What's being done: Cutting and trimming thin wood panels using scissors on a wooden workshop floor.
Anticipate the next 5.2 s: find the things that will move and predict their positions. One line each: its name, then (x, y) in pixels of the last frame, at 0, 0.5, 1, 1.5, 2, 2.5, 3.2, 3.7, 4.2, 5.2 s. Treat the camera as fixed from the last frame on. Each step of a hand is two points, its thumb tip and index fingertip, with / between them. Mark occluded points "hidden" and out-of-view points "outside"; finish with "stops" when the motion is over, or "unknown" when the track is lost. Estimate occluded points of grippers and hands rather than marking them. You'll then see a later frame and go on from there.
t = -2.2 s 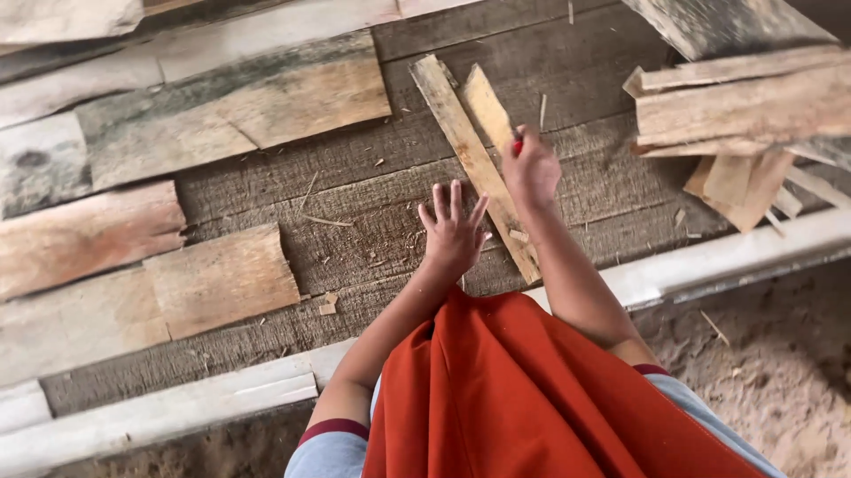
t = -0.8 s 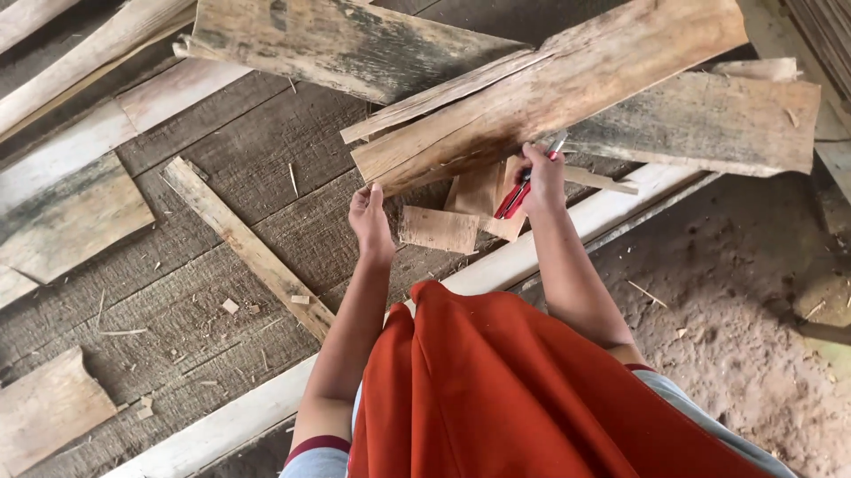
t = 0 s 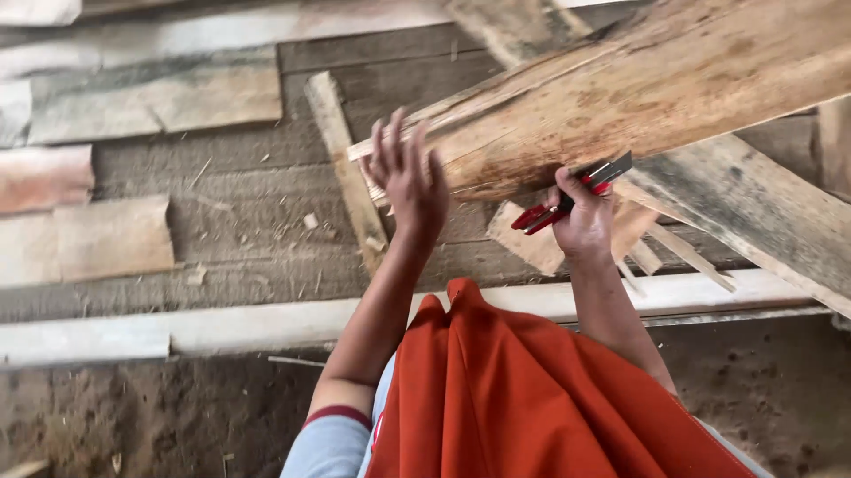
red utility knife: (569, 197) (382, 267) (380, 248) (400, 248) (408, 213) (434, 212) (420, 201) (372, 234) (360, 234) (340, 273)
narrow wooden straightedge: (347, 170) (347, 170) (366, 208) (383, 169) (389, 132) (394, 149) (409, 156) (351, 173) (350, 176) (301, 188)
reddish-brown veneer panel: (612, 100) (363, 163) (255, 202) (207, 176) (196, 167) (273, 202) (296, 208) (310, 202) (323, 197) (329, 194)
left hand: (432, 150)/(426, 123) (290, 175)/(300, 189) (193, 214)/(207, 236) (167, 184)/(188, 192) (328, 208)/(317, 196) (358, 217)/(359, 220) (365, 226)/(375, 231) (316, 199)/(304, 169) (321, 199)/(313, 172) (297, 200)/(300, 173)
right hand: (557, 170)/(570, 175) (356, 284)/(367, 279) (360, 248)/(373, 210) (372, 224)/(372, 211) (389, 214)/(409, 184) (405, 209)/(416, 178) (386, 204)/(425, 179) (344, 231)/(374, 220) (334, 224)/(372, 205) (295, 266)/(326, 219)

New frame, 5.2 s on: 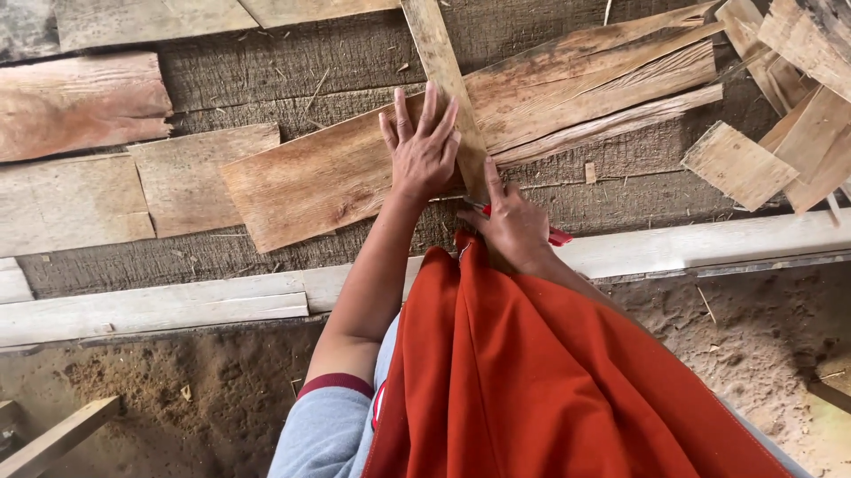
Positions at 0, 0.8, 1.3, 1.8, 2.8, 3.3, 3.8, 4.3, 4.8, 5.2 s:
red utility knife: (516, 223) (531, 185) (505, 199) (542, 150) (493, 149) (502, 180) (508, 190) (514, 199) (507, 183) (501, 169)
left hand: (457, 134)/(454, 96) (473, 150)/(454, 97) (471, 150)/(454, 97) (470, 151)/(453, 96) (467, 158)/(453, 102) (462, 156)/(454, 102) (474, 160)/(454, 99) (470, 161)/(455, 102) stops
right hand: (457, 217)/(489, 157) (518, 188)/(522, 176) (485, 206)/(502, 198) (524, 129)/(531, 124) (460, 104)/(468, 101) (459, 130)/(474, 124) (493, 183)/(498, 173) (482, 141)/(496, 144) (458, 105)/(470, 102) (460, 110)/(469, 115)

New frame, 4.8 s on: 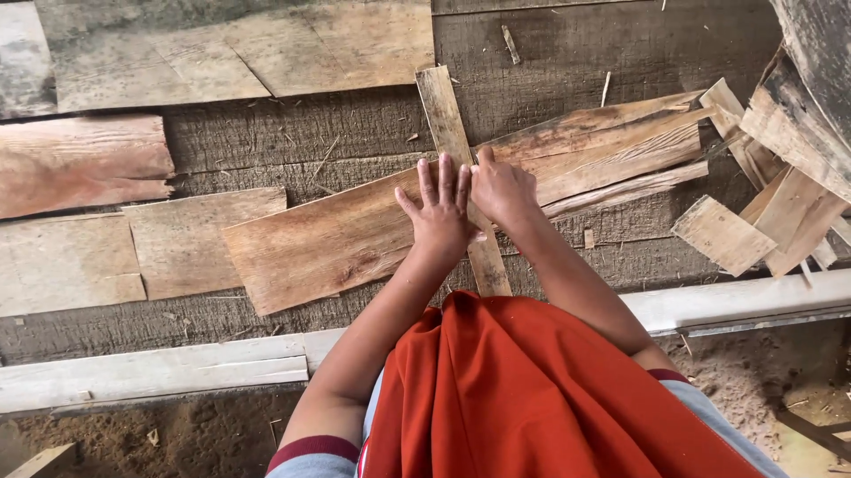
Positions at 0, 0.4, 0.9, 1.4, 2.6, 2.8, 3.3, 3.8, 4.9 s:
red utility knife: (518, 252) (515, 242) (512, 237) (509, 233) (521, 251) (515, 249) (523, 257) (536, 293) (514, 224)
right hand: (470, 175)/(480, 170) (475, 185)/(481, 186) (497, 237)/(502, 237) (470, 176)/(482, 171) (499, 212)/(505, 208) (482, 197)/(491, 188) (486, 208)/(489, 204) (492, 239)/(501, 239) (473, 175)/(484, 169)

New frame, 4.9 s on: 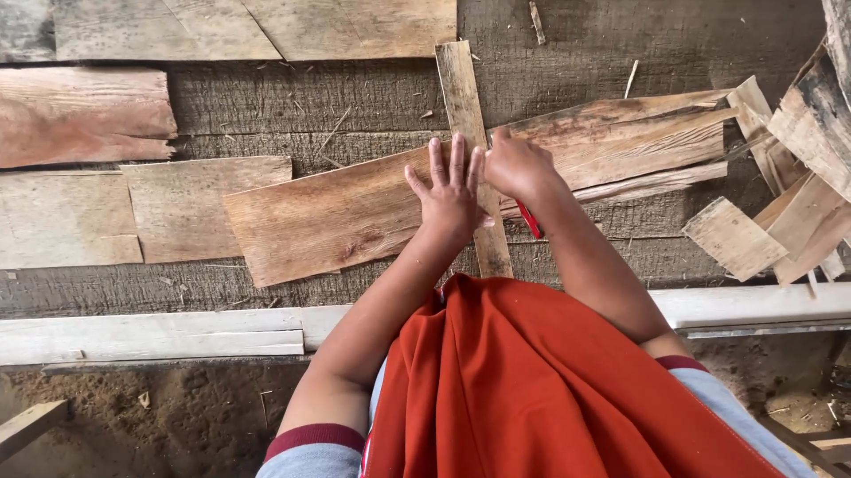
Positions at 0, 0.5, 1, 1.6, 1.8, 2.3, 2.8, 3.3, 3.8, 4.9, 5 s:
red utility knife: (524, 212) (540, 277) hidden hidden hidden hidden hidden hidden (569, 279) stops
thin splintered veneer strip: hidden hidden hidden hidden hidden hidden hidden hidden (627, 197) (641, 186) (652, 187)
left hand: (488, 221)/(477, 152) (484, 220)/(477, 155) (487, 193)/(479, 159) (480, 206)/(481, 165) (481, 198)/(482, 162) (494, 238)/(480, 163) (488, 233)/(479, 164) stops
right hand: (486, 159)/(497, 153) (501, 221)/(502, 217) (504, 225)/(507, 224) (511, 245)/(507, 236) (516, 251)/(508, 246) (509, 224)/(515, 220) (503, 230)/(509, 225) (519, 259)/(514, 256) (582, 215)/(589, 212) (606, 187)/(621, 188) (611, 191)/(624, 194)

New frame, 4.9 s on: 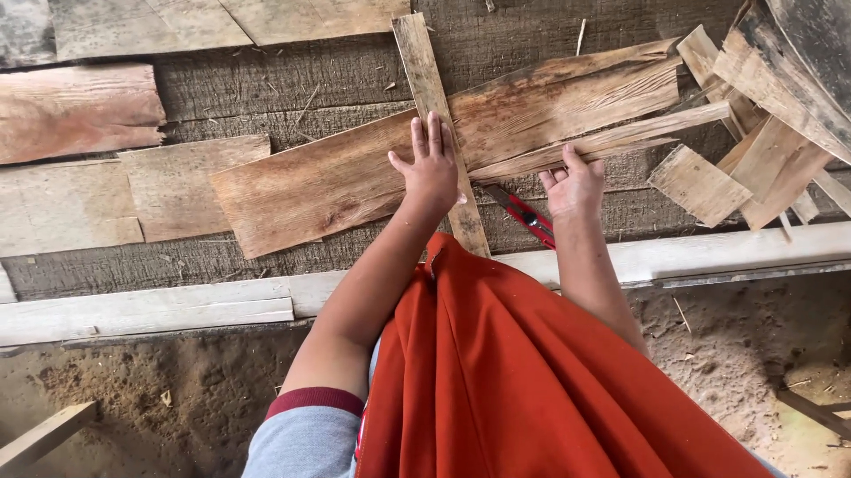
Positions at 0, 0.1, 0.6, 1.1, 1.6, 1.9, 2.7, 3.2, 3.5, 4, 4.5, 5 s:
cracked, dark-stained veneer offcut: hidden hidden hidden hidden hidden (578, 97) (606, 82) (459, 172) (643, 92) (643, 122) stops
thin splintered veneer strip: (601, 142) (610, 141) (615, 187) (570, 167) stops
left hand: (459, 200)/(442, 132) (457, 198)/(443, 132) (461, 200)/(445, 131) (462, 205)/(444, 131) (462, 204)/(443, 131) (459, 200)/(442, 133) (460, 203)/(443, 132) (456, 181)/(443, 133) (448, 187)/(441, 133) (462, 203)/(444, 131) (456, 200)/(445, 133) (455, 197)/(445, 132)
right hand: (569, 147)/(586, 148) (572, 149)/(587, 152) (538, 177)/(536, 187) (571, 165)/(567, 191) (543, 134)/(554, 130) (576, 125)/(578, 135) (565, 113)/(561, 104) (419, 149)/(424, 124) (593, 110)/(602, 129) (514, 214)/(519, 204) (465, 184)/(477, 182) (466, 197)/(475, 194)

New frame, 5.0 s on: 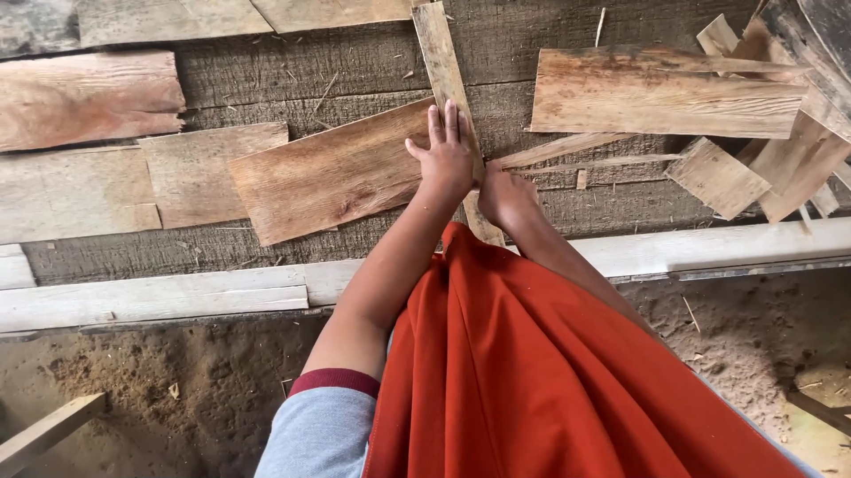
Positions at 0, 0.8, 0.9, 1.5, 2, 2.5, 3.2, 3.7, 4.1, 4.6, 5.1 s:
red utility knife: hidden hidden (524, 200) (570, 234) (570, 234) (570, 234) (570, 234) (547, 200) (498, 183) (478, 169) (496, 184)
narrow wooden straightedge: (457, 125) (462, 136) (460, 135) (458, 124) (551, 91) (542, 102) (535, 69) (535, 102) stops
reddish-brown veneer panel: (342, 173) (342, 173) (342, 173) (346, 173) (359, 166) (364, 170) (353, 168) stops
left hand: (471, 185)/(462, 120) (473, 189)/(464, 122) (474, 192)/(462, 121) (420, 134)/(412, 98) (414, 107)/(406, 110) (410, 106)/(409, 110) (452, 147)/(439, 109) (470, 168)/(449, 115) stops
right hand: (483, 185)/(491, 182) (499, 187)/(505, 177) (501, 183)/(503, 158) (459, 213)/(473, 168) (531, 156)/(536, 155) (530, 159)/(504, 163) (545, 167)/(566, 139) (533, 183)/(543, 165) (482, 171)/(487, 157) (480, 172)/(481, 162) (502, 183)/(497, 159)

